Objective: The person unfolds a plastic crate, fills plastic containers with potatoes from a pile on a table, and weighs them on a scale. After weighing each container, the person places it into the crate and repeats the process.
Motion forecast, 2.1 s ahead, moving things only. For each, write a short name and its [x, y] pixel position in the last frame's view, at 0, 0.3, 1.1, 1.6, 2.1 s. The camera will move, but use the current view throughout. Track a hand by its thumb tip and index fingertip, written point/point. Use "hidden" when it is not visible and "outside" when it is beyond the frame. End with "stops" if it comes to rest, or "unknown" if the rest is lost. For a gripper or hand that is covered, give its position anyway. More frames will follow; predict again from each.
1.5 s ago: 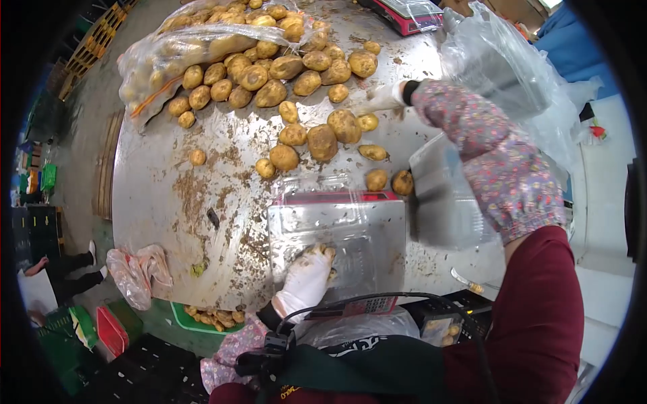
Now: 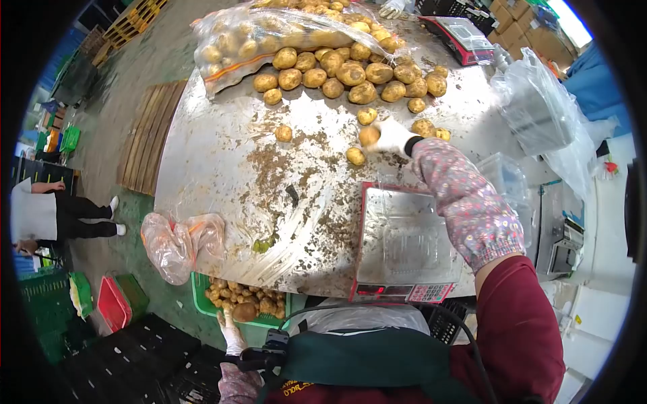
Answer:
large brown potato: hidden [419, 123] [409, 175] [409, 240] [398, 245]
medium yellow-brown potato: [370, 135] [387, 143] [380, 192] [385, 253] [375, 256]
left hand: [226, 308]/[229, 306] [265, 251]/[264, 238] [378, 186]/[384, 172] [341, 223]/[343, 212] [317, 233]/[310, 220]
right hand: [368, 146]/[370, 133] [439, 110]/[388, 112] [450, 185]/[413, 168] [420, 264]/[429, 240] [441, 187]/[453, 183]

